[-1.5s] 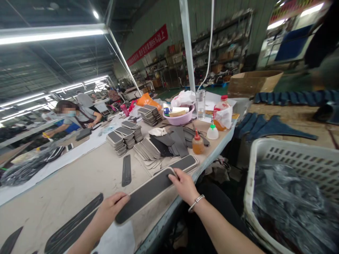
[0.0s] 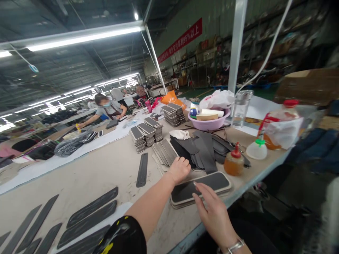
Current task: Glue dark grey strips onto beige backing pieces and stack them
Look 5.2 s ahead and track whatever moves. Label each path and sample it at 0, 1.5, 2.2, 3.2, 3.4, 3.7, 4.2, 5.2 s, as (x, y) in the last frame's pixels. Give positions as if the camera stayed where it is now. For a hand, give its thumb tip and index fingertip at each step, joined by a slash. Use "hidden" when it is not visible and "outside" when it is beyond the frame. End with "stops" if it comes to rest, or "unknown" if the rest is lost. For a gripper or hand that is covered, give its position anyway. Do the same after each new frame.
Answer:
beige backing piece: hidden (127, 250) outside (140, 253) outside stops
dark grey strip: (142, 169) (142, 169) (142, 169) (138, 174) (127, 213) outside outside (146, 248)
left hand: (189, 169)/(188, 169) outside (112, 237)/(117, 234) (127, 190)/(130, 190) (94, 235)/(95, 234) outside outside outside
right hand: (198, 196)/(195, 184) outside/(149, 229) outside/(147, 240) (159, 232)/(158, 214) (164, 211)/(165, 199) (159, 228)/(159, 229) (154, 248)/(153, 242) (173, 225)/(177, 227)

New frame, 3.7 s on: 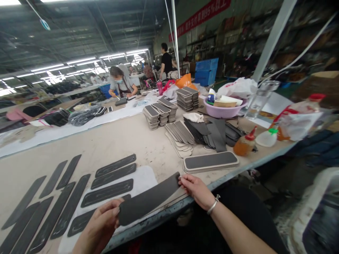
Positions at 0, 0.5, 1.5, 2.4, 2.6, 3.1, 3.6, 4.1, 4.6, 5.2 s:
beige backing piece: (162, 205) (162, 205) (162, 205) (162, 205) (162, 205) (161, 196) stops
dark grey strip: (150, 199) (144, 215) (163, 195) stops
left hand: (121, 207)/(122, 212) (113, 222)/(117, 215) (137, 202)/(137, 208) (137, 202)/(136, 208) (137, 202)/(136, 204) (135, 207)/(135, 203) (137, 207)/(137, 200) (133, 221)/(141, 210) (133, 221)/(140, 210) (136, 220)/(141, 211)
right hand: (182, 178)/(179, 181) (177, 190)/(174, 188) (187, 182)/(190, 184) (187, 181)/(190, 184) (187, 182)/(190, 185) (186, 183)/(190, 185) (187, 182)/(189, 184) (186, 183)/(190, 185) (186, 182)/(189, 184) (156, 216)/(155, 192)

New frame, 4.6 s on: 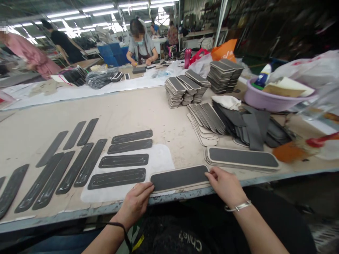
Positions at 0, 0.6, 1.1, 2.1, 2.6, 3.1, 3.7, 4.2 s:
beige backing piece: (180, 180) (180, 180) (177, 180) (194, 179) (207, 182) (211, 184) (220, 197) (218, 196)
dark grey strip: (180, 178) (180, 178) (178, 178) (196, 178) (210, 182) (214, 185) (223, 197) (222, 196)
left hand: (148, 194)/(156, 187) (150, 194)/(157, 188) (155, 186)/(155, 181) (182, 187)/(179, 182) (195, 183)/(197, 184) (199, 186)/(199, 185) (232, 186)/(225, 192) (226, 180)/(219, 182)
right hand: (209, 173)/(211, 176) (173, 198)/(173, 174) (197, 186)/(200, 166) (234, 167)/(226, 170) (248, 167)/(244, 175) (260, 168)/(246, 170) (244, 173)/(238, 169) (246, 177)/(233, 164)

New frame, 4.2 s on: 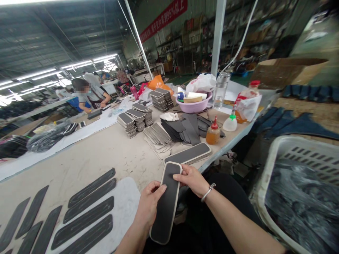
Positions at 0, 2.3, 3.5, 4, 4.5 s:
beige backing piece: (166, 202) (184, 173) (183, 157) (187, 157) (187, 161)
dark grey strip: (166, 202) (183, 172) (182, 155) (187, 156) (187, 160)
stack of grey and beige pieces: (189, 157) (189, 157) (189, 157) (187, 161) (187, 163)
left hand: (166, 186)/(165, 189) (169, 187)/(169, 189) (169, 163)/(169, 158) (172, 164)/(163, 161) unknown
right hand: (174, 176)/(172, 169) (203, 152)/(203, 148) (194, 156)/(198, 146) (201, 150)/(206, 150) (201, 154)/(204, 151)

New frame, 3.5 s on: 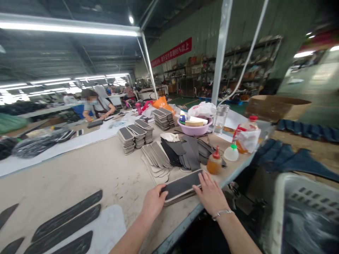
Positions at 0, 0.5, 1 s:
beige backing piece: (182, 186) (187, 187) (187, 191)
dark grey strip: (182, 185) (187, 186) (187, 190)
left hand: (167, 193)/(167, 187) (169, 194)/(160, 189) unknown
right hand: (195, 187)/(199, 175) (203, 180)/(207, 179) (202, 185)/(205, 181)

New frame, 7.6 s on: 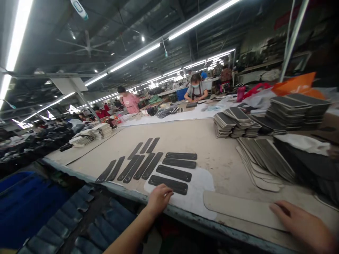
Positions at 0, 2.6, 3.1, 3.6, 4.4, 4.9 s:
beige backing piece: (246, 210) (234, 211) stops
dark grey strip: (168, 184) (201, 182) (238, 204) (242, 206) (240, 204) (239, 205)
left hand: (173, 193)/(175, 193) (170, 178)/(169, 180) (210, 197)/(205, 202) (215, 203)/(207, 208) (209, 200)/(206, 208) (208, 200)/(204, 207)
right hand: (270, 206)/(273, 206) (238, 190)/(236, 190) (281, 209)/(282, 205) (280, 212)/(283, 213) (278, 211)/(284, 216) (278, 211)/(284, 216)

